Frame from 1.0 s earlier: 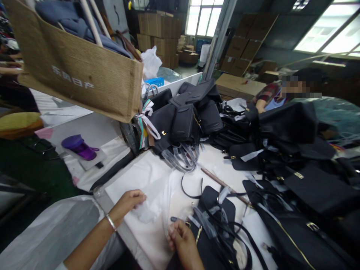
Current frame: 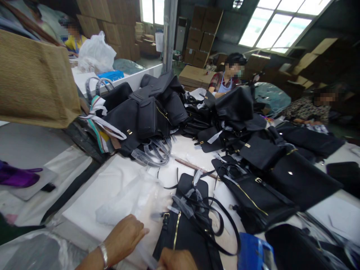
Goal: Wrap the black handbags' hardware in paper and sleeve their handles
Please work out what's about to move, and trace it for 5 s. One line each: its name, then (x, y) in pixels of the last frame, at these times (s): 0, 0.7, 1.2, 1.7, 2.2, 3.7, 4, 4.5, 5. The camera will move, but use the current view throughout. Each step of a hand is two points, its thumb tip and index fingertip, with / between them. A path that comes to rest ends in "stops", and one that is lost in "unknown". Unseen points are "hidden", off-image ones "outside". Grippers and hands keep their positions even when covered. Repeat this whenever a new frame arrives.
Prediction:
black handbag with gold zipper: (188, 231) (188, 231) (188, 231) (187, 215) (186, 217) (190, 223) (189, 231) (194, 226) (195, 223)
clear plastic handle sleeve: (145, 254) (162, 240) (160, 226) (155, 218) (159, 217) (164, 243) (166, 248) (175, 255) (186, 240)
left hand: (149, 231)/(143, 241) (182, 222)/(183, 220) (172, 208)/(167, 211) (163, 195)/(163, 201) (164, 198)/(166, 204) (172, 233)/(172, 245) (174, 233)/(175, 237) (180, 248)/(183, 242) (190, 229)/(192, 231)
right hand: (160, 269)/(160, 269) (184, 214)/(187, 224) (170, 196)/(176, 205) (181, 177)/(180, 178) (191, 202)/(193, 212) (184, 239)/(177, 229) (191, 243)/(184, 233) (187, 250)/(182, 241) (196, 239)/(193, 238)

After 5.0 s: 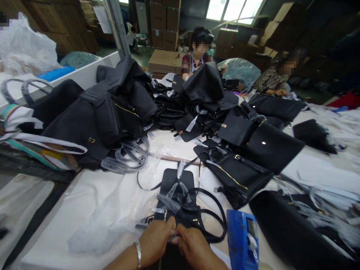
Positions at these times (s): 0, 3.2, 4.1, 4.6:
black handbag with gold zipper: (177, 224) outside outside outside
clear plastic handle sleeve: (173, 241) hidden outside outside
right hand: (179, 241)/(176, 240) outside outside outside

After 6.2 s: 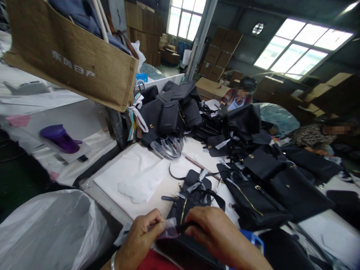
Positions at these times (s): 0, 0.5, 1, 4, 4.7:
black handbag with gold zipper: (191, 210) (185, 214) (183, 212) hidden (190, 211)
clear plastic handle sleeve: (163, 230) (155, 229) (157, 230) (159, 268) (173, 236)
left hand: (166, 222)/(164, 234) (158, 222)/(156, 232) (157, 223)/(156, 236) (157, 257)/(160, 268) (169, 227)/(171, 237)
right hand: (189, 232)/(187, 233) (186, 232)/(186, 230) (187, 235)/(189, 242) unknown

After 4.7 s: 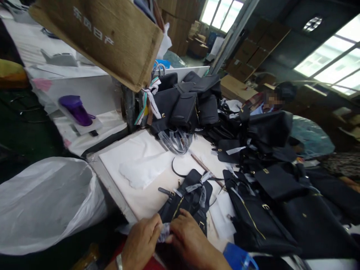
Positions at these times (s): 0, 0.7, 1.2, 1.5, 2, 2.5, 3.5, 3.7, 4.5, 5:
black handbag with gold zipper: (186, 211) (194, 219) (200, 215) (201, 215) (198, 217) (199, 216) (201, 213) (197, 214) stops
clear plastic handle sleeve: (162, 232) (180, 200) (186, 196) (189, 195) (192, 197) (196, 197) (191, 200) stops
left hand: (159, 221)/(160, 232) (178, 193)/(177, 199) (184, 190)/(183, 195) (187, 190)/(186, 194) (189, 192)/(188, 196) (193, 193)/(193, 198) (199, 195)/(193, 199) (196, 203)/(193, 200) (192, 202)/(190, 200) (195, 201)/(192, 200)
right hand: (172, 238)/(172, 236) (193, 205)/(192, 205) (202, 196)/(199, 195) (200, 195)/(198, 190) (199, 199)/(198, 200) (205, 199)/(202, 199) (199, 197)/(200, 196) (196, 194)/(196, 195) (202, 189)/(199, 189) (200, 203)/(199, 199)

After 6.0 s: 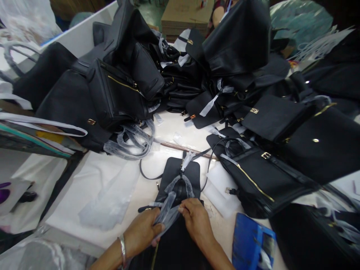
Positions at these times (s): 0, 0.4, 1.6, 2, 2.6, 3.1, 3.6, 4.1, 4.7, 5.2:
black handbag with gold zipper: (177, 238) (177, 237) (180, 237) (169, 251) (170, 253) (179, 232) (180, 236) (177, 248) outside outside
clear plastic handle sleeve: (165, 218) (160, 222) outside hidden outside outside (172, 248) (76, 261) stops
small white paper sheet: hidden hidden hidden hidden hidden hidden (226, 204) (222, 199) (220, 205) (224, 244)
left hand: (163, 225)/(164, 225) (159, 225)/(159, 231) (178, 201)/(175, 206) (151, 269)/outside unknown
right hand: (185, 208)/(181, 211) (188, 199)/(185, 201) outside/(138, 250) (177, 192)/(176, 195) (195, 261)/(193, 249) outside/(181, 269) (237, 225)/(235, 219) (227, 219)/(229, 212) (223, 216)/(231, 208) (233, 255)/(236, 244)

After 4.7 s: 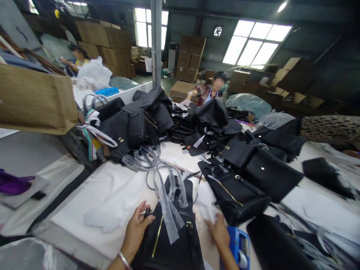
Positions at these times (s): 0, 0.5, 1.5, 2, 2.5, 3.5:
black handbag with gold zipper: (172, 236) (170, 240) (153, 246) (153, 241) (150, 248) (153, 246)
small white paper sheet: (207, 210) (209, 232) (144, 233) (158, 206) (143, 237) (138, 229)
left hand: (151, 214)/(146, 202) (157, 220)/(162, 216) (139, 215)/(145, 220) (131, 212)/(139, 215) (140, 226)/(143, 224) (135, 219)/(147, 213)
right hand: (210, 220)/(216, 215) (216, 240)/(218, 236) (159, 216)/(156, 201) (166, 201)/(170, 201) (153, 216)/(147, 212) (145, 224)/(153, 204)

